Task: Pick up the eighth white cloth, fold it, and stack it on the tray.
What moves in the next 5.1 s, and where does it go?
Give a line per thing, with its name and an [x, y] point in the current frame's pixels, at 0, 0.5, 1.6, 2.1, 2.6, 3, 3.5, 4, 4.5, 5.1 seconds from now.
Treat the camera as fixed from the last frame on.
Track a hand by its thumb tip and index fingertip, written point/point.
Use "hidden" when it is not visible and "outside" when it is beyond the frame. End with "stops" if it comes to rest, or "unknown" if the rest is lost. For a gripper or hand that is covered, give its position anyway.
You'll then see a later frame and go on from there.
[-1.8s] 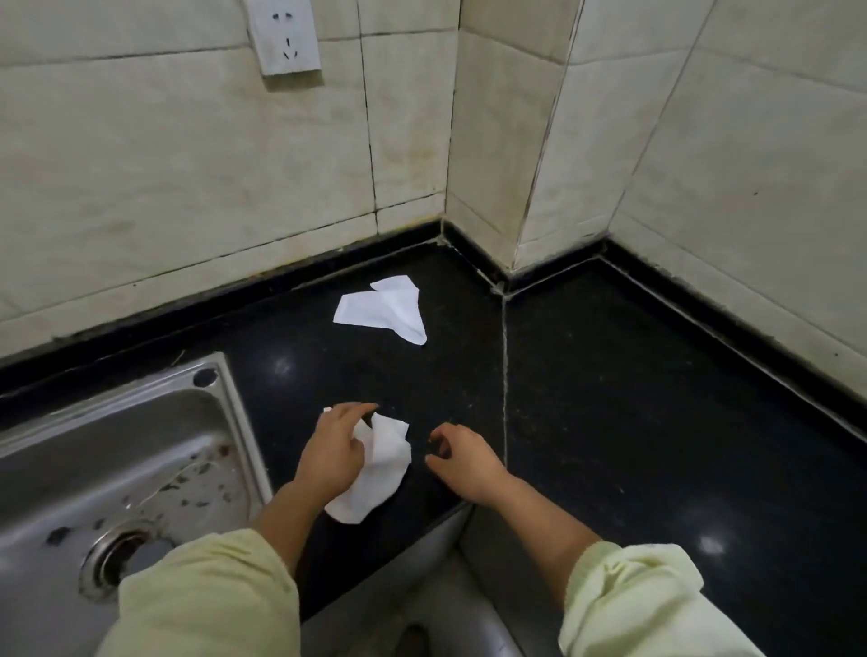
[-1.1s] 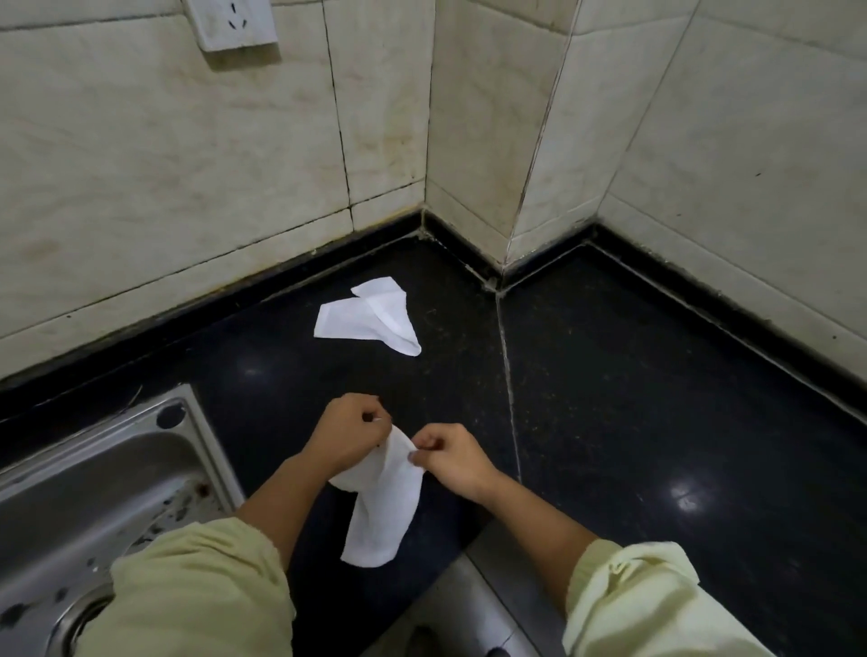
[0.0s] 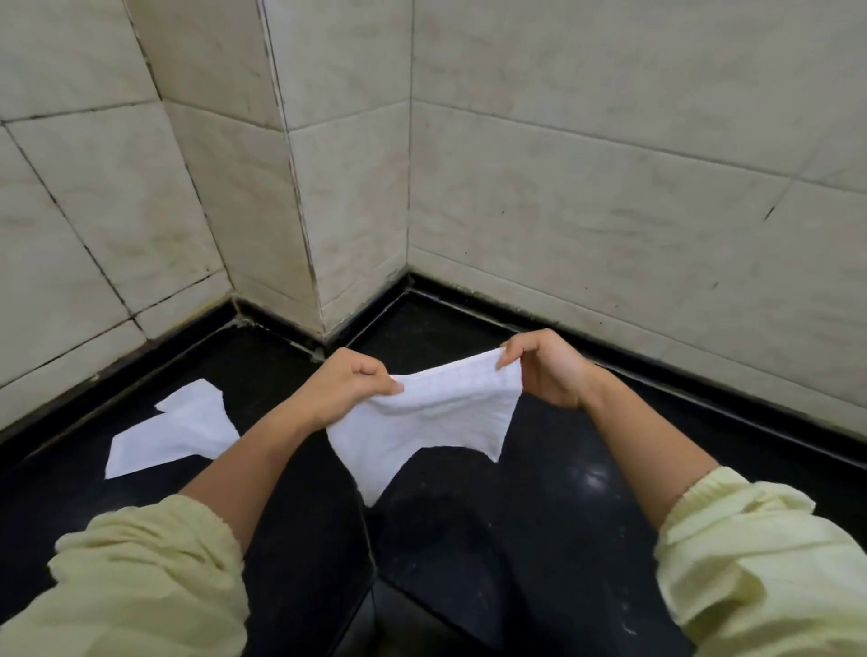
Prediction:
white cloth: [427, 413] [478, 360] [477, 482] [476, 480] [481, 478] [477, 480] [477, 481] [475, 480] [450, 476] [432, 470]
left hand: [402, 388]/[364, 400] [431, 330]/[425, 331] [422, 460]/[419, 457] [423, 444]/[408, 421] [441, 461]/[418, 431] [445, 494]/[407, 459] [443, 501]/[401, 458] [444, 499]/[406, 456] [429, 495]/[404, 460] [405, 486]/[399, 461]
right hand: [502, 369]/[495, 369] [546, 331]/[541, 334] [533, 463]/[539, 480] [534, 458]/[541, 473] [536, 460]/[541, 460] [534, 497]/[542, 489] [537, 489]/[558, 481] [536, 479]/[543, 485] [476, 458]/[484, 456] [429, 481]/[429, 475]

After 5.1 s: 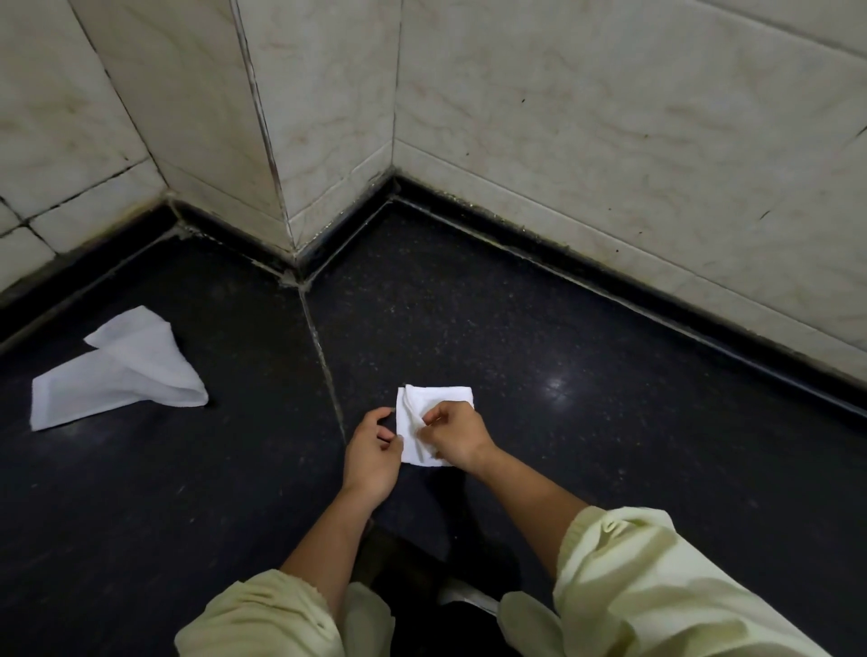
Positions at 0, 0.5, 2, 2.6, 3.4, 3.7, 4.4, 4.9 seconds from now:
white cloth: [427, 417] [437, 429] [613, 487] outside outside hidden hidden outside
left hand: [397, 435]/[389, 407] [414, 433]/[391, 410] [574, 460]/[578, 443] outside outside outside outside outside
right hand: [425, 430]/[424, 424] [470, 421]/[458, 423] [622, 509]/[608, 472] outside outside outside outside outside

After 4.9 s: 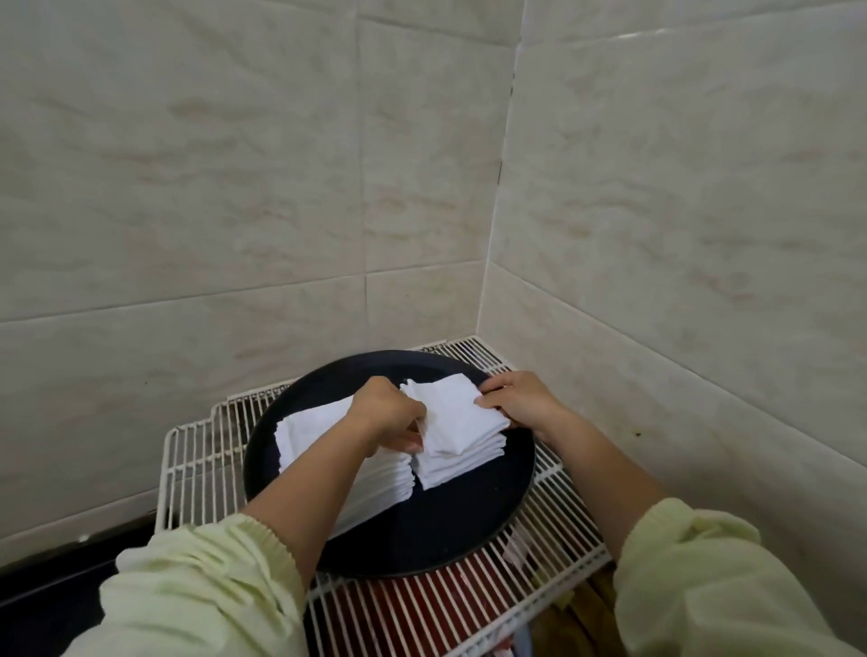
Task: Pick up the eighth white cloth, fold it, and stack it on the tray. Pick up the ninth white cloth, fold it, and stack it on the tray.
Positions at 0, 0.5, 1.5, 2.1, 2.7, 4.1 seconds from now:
white cloth: [457, 412] [452, 419] [355, 535] hidden hidden hidden
left hand: [415, 415]/[416, 424] [406, 425]/[401, 421] outside unknown
right hand: [478, 403]/[477, 393] [474, 423]/[480, 412] outside unknown

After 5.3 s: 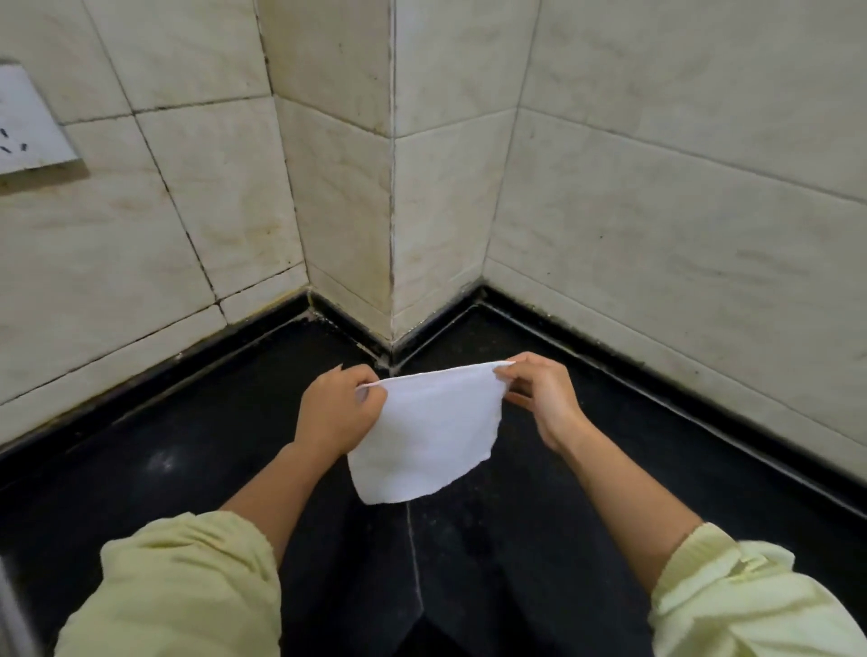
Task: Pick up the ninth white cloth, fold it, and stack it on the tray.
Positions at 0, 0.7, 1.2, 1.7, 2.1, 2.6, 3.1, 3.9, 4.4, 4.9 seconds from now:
white cloth: [427, 429] [547, 428] [525, 516] [514, 500] [510, 494] [510, 490] [509, 496] [504, 497] [471, 487] [470, 476]
left hand: [372, 388]/[377, 396] [468, 419]/[479, 425] [459, 518]/[466, 527] [452, 466]/[450, 446] [449, 457]/[446, 440] [466, 489]/[445, 457] [458, 514]/[442, 477] [444, 520]/[439, 479] stops
right hand: [497, 374]/[501, 374] [610, 422]/[614, 420] [585, 534]/[583, 536] [571, 480]/[570, 491] [565, 469]/[572, 487] [569, 488]/[575, 495] [570, 519]/[586, 527] [567, 500]/[568, 500] [484, 479]/[490, 480] [455, 498]/[456, 493]

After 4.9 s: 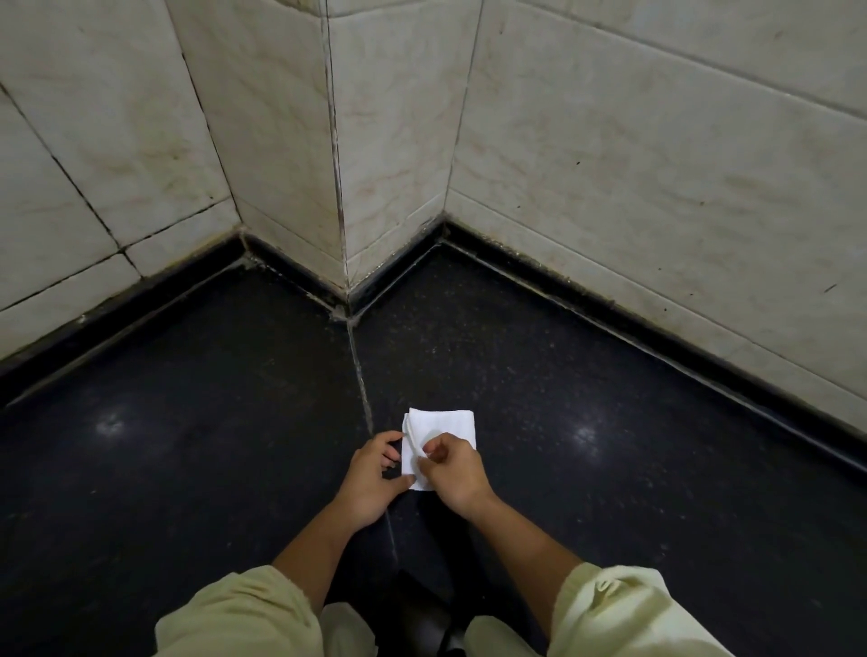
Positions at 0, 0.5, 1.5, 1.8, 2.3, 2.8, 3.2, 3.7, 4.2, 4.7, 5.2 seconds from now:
white cloth: [439, 433] [435, 451] [465, 466] [529, 505] outside outside outside outside outside outside outside
left hand: [413, 480]/[405, 436] [386, 455]/[396, 440] [447, 482]/[453, 464] [516, 535]/[524, 482] outside outside outside unknown
right hand: [423, 457]/[425, 451] [458, 436]/[451, 442] [502, 482]/[485, 466] [583, 546]/[573, 506] outside outside unknown

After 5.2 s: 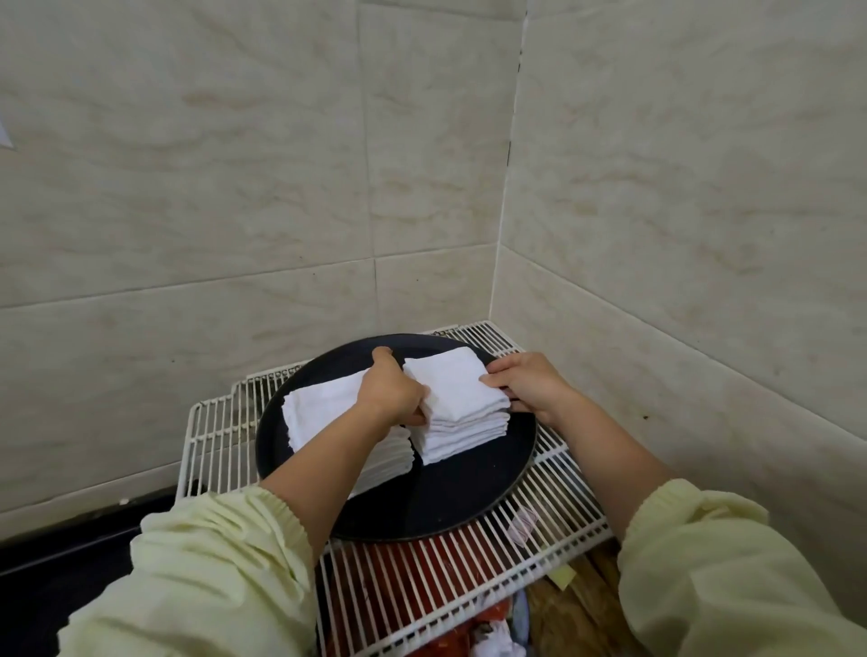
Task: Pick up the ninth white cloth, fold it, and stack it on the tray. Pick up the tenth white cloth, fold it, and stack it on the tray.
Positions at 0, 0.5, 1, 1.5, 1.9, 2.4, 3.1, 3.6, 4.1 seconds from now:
left hand: [423, 392]/[392, 353] [413, 388]/[390, 340] [268, 386]/[271, 375] outside unknown
right hand: [480, 380]/[483, 371] [478, 383]/[487, 377] [334, 381]/[342, 367] outside unknown

